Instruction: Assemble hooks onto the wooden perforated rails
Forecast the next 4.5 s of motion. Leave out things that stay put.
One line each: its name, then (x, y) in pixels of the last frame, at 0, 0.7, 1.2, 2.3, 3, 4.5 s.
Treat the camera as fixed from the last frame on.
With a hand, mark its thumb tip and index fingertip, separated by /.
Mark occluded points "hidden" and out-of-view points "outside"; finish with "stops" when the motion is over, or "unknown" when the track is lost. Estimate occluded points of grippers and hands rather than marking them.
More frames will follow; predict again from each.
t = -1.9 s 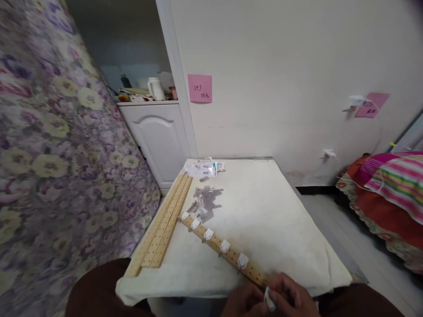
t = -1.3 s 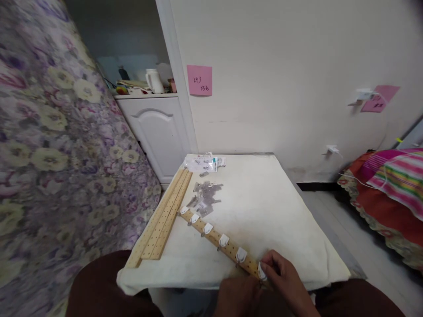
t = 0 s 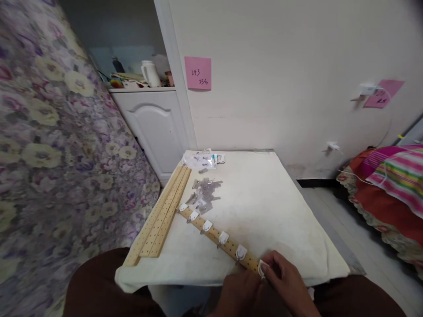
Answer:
white plastic hook: (262, 269) (262, 269) (262, 268) (264, 252) (266, 251) (265, 255)
white plastic hook: (241, 253) (241, 253) (241, 253) (241, 253) (241, 253) (240, 240)
left hand: (258, 287)/(260, 286) (257, 288)/(261, 286) (257, 287)/(260, 287) (262, 268)/(264, 269) (261, 267)/(265, 268) (235, 255)/(239, 252)
right hand: (262, 264)/(265, 271) (262, 264)/(265, 271) (263, 265)/(270, 272) (265, 247)/(270, 255) (266, 249)/(271, 253) (250, 237)/(245, 235)

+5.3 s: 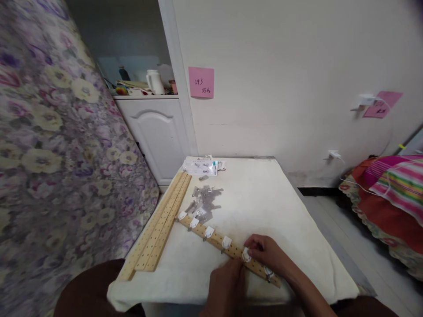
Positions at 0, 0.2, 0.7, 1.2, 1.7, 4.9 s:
perforated wooden rail with white hooks: (224, 245) (224, 245) (224, 245) (224, 245) (224, 245) (292, 201)
right hand: (251, 253)/(246, 250) (251, 253)/(246, 250) (249, 254)/(246, 252) (247, 254)/(247, 252) (247, 256)/(247, 252) (284, 191)/(287, 190)

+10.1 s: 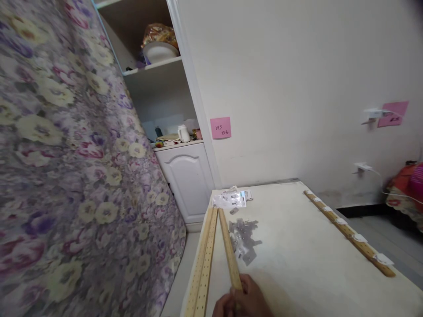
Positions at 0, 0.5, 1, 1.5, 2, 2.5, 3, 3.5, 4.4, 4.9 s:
perforated wooden rail: (231, 258) (251, 266) (271, 275) (293, 284) (294, 290) (291, 290) (292, 287) (300, 288) stops
clear adhesive hook: hidden hidden hidden hidden (250, 255) (250, 255) (250, 255) (249, 255) (249, 298) (246, 307)

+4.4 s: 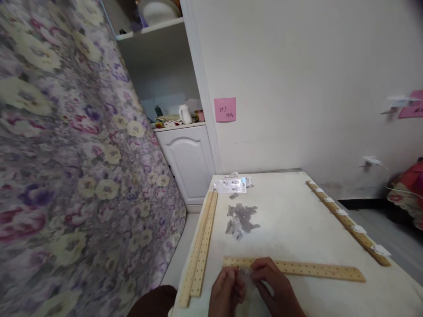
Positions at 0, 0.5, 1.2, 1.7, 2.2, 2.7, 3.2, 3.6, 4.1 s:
clear adhesive hook: (244, 276) (240, 283) (228, 260) stops
left hand: (235, 269)/(239, 274) (233, 279)/(231, 284) (227, 274)/(228, 283) (225, 272)/(227, 281) (225, 271)/(227, 279) (225, 270)/(227, 279) (225, 271)/(228, 280) (227, 269)/(228, 277) (227, 269)/(227, 276)
right hand: (258, 280)/(254, 284) (246, 287)/(245, 278) (235, 253)/(228, 252) (232, 251)/(227, 252) (231, 250)/(226, 249) (231, 257)/(227, 251) stops

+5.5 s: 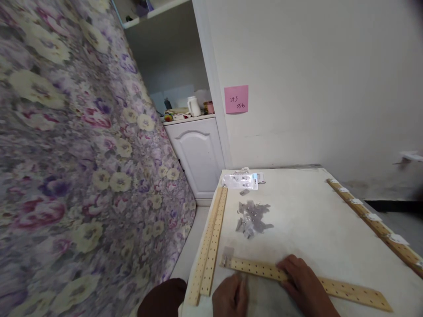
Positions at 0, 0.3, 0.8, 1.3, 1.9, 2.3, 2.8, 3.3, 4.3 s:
clear adhesive hook: hidden (265, 225) (266, 224) (274, 254) (257, 271) (250, 266) (246, 263) stops
right hand: (286, 282)/(277, 272) (283, 263)/(278, 257) (276, 227)/(272, 229) (279, 249)/(280, 252) (258, 261)/(255, 263) (251, 256)/(247, 258) (248, 253)/(243, 256) (247, 253)/(244, 256) (249, 256)/(245, 253)

